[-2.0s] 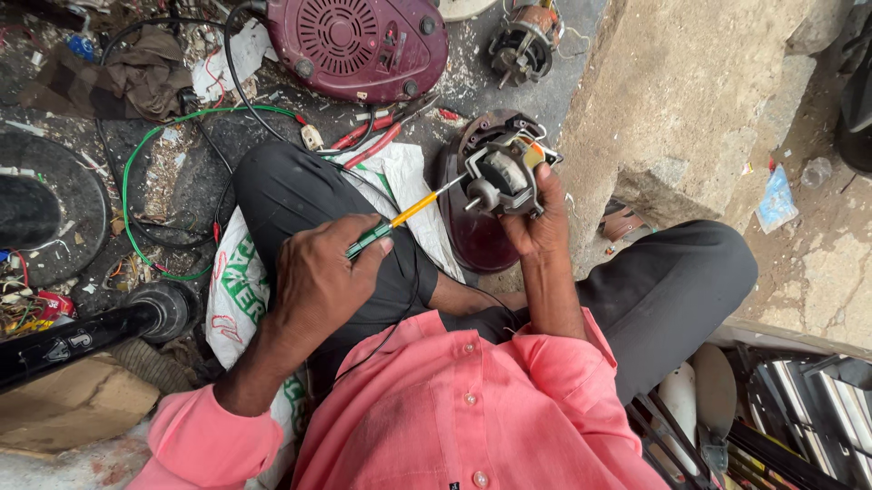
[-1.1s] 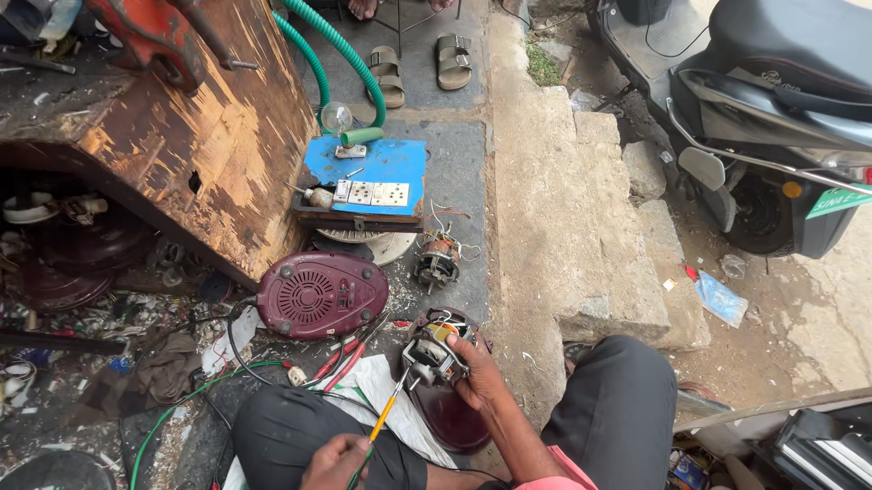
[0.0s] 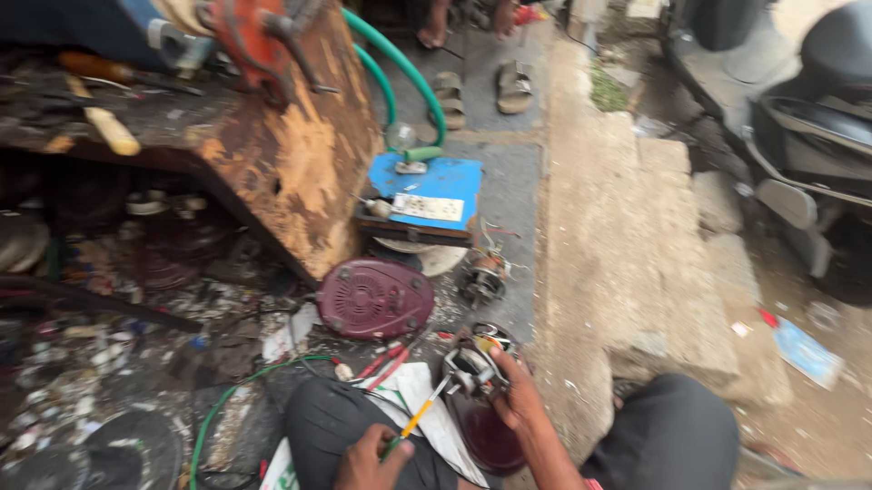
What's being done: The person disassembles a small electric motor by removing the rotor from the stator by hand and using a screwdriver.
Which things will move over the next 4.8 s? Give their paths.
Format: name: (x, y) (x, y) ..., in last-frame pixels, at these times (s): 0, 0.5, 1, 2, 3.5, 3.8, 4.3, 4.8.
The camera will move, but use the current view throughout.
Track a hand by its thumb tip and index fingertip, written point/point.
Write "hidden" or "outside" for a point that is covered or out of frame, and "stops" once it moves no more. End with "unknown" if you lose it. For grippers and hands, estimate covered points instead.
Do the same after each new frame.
left hand: (403, 446)/(387, 437) (392, 429)/(375, 440) (392, 447)/(372, 427) (391, 448)/(385, 445) (395, 445)/(379, 440) (392, 457)/(380, 457) (394, 459)/(375, 447) (395, 462)/(375, 440)

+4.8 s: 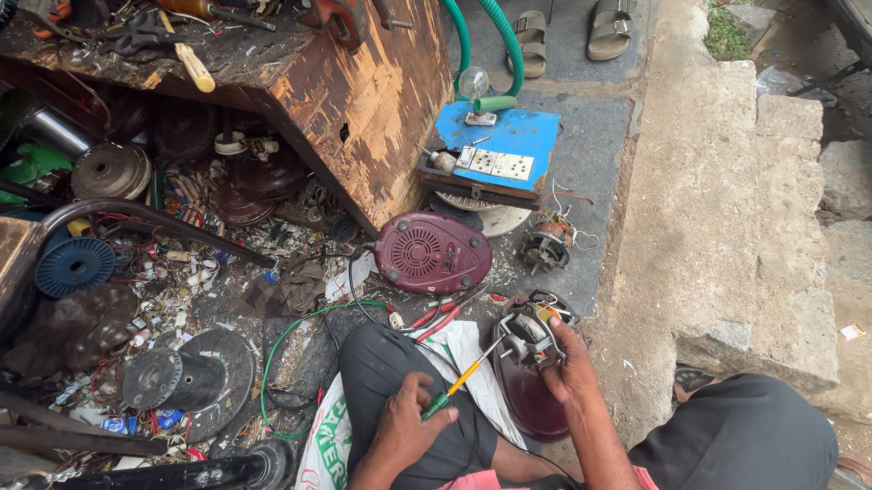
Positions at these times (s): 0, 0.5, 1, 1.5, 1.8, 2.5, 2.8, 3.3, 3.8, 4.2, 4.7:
green and yellow screwdriver: (452, 391) (436, 395) (446, 368) (492, 396) stops
left hand: (445, 404)/(429, 381) (424, 407)/(422, 398) (447, 393)/(443, 376) (509, 339)/(509, 326) (508, 340)/(508, 329) (511, 338)/(514, 326) (511, 338)/(511, 326) (511, 338)/(514, 328) (514, 326)/(512, 318) (516, 335)/(510, 330) (519, 339)/(514, 330)
right hand: (555, 321)/(544, 313) (559, 323)/(547, 315) (574, 326)/(554, 315) stops

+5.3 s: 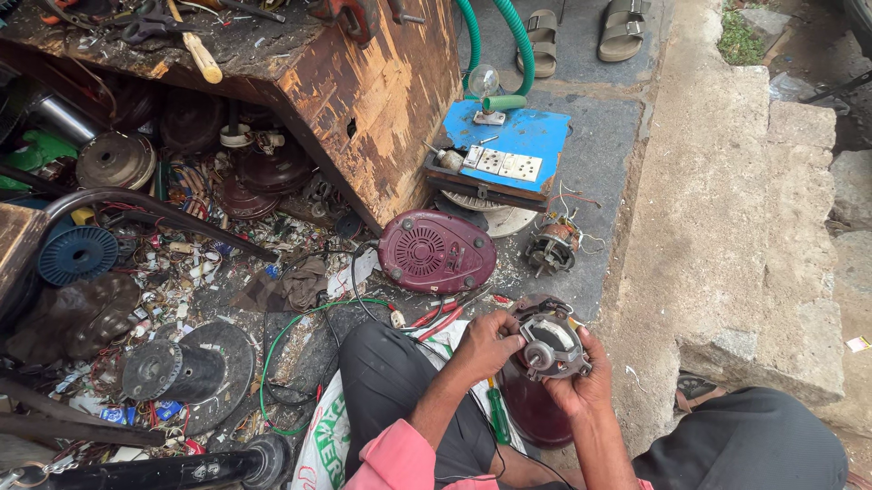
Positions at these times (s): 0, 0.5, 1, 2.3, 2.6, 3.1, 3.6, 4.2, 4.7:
long metal screw: hidden hidden hidden (474, 259) (497, 187) (497, 163) (496, 140) stops
left hand: (523, 341)/(516, 334) (518, 340)/(518, 333) (518, 341)/(516, 335) (477, 265)/(480, 258) (493, 202)/(493, 194) (486, 143)/(494, 143) (379, 110)/(436, 63) (508, 337)/(505, 281) (506, 375)/(500, 343)

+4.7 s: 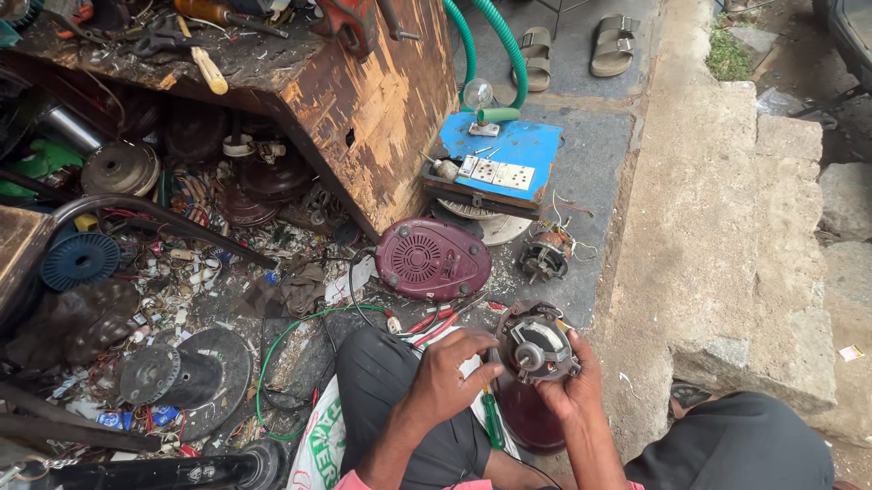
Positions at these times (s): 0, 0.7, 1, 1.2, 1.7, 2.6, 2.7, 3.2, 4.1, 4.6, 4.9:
left hand: (501, 374)/(495, 343) (404, 176)/(334, 108) (496, 251)/(496, 140) (462, 247)/(492, 165) (450, 275)/(466, 191) (420, 266)/(391, 186) (423, 264)/(394, 183) (432, 237)/(368, 172) (297, 157)/(272, 145) (287, 154)/(258, 134) (418, 208)/(411, 199)

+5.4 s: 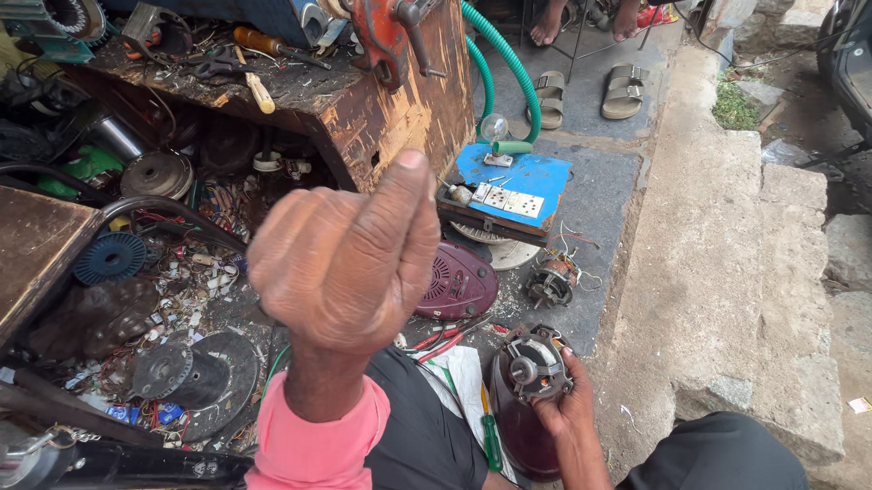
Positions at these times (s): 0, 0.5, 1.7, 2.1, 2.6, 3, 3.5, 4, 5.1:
left hand: (414, 179)/(403, 157) (405, 189)/(397, 168) (321, 148)/(283, 99) (325, 220)/(292, 115) (345, 217)/(354, 95) (368, 159)/(266, 39) (373, 226)/(357, 137) (452, 159)/(319, 70) (532, 379)/(536, 356)

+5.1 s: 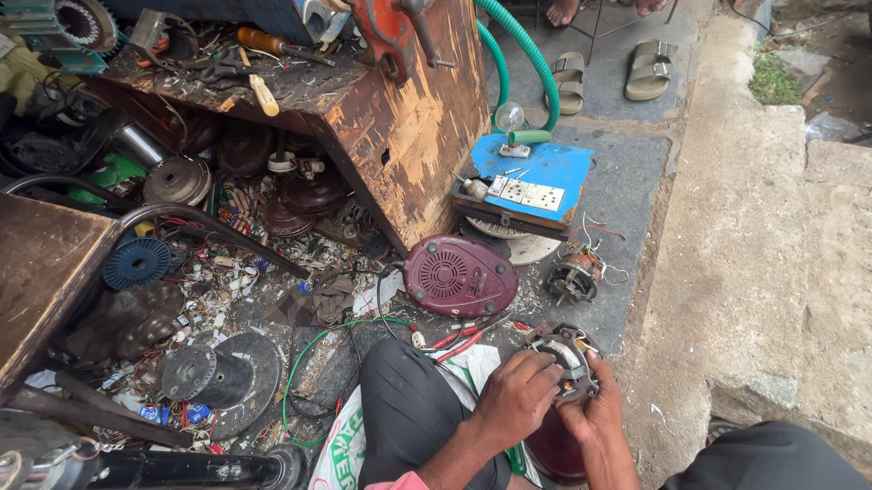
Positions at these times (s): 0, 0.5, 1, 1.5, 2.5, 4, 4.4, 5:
electric motor with metal bracket: (564, 367) (572, 364) (592, 369) (592, 371) (579, 374) stops
left hand: (554, 392)/(558, 368) (557, 394)/(551, 350) (588, 406)/(594, 346) (583, 394)/(587, 360) (623, 404)/(581, 381) (593, 353)/(564, 346) (611, 388)/(576, 351) (589, 417)/(570, 322)
right hand: (590, 354)/(574, 343) (610, 354)/(583, 341) (624, 360)/(596, 346) (620, 362)/(596, 348) (602, 373)/(579, 362) (603, 368)/(587, 358) (602, 371)/(588, 356) (595, 366)/(583, 355)

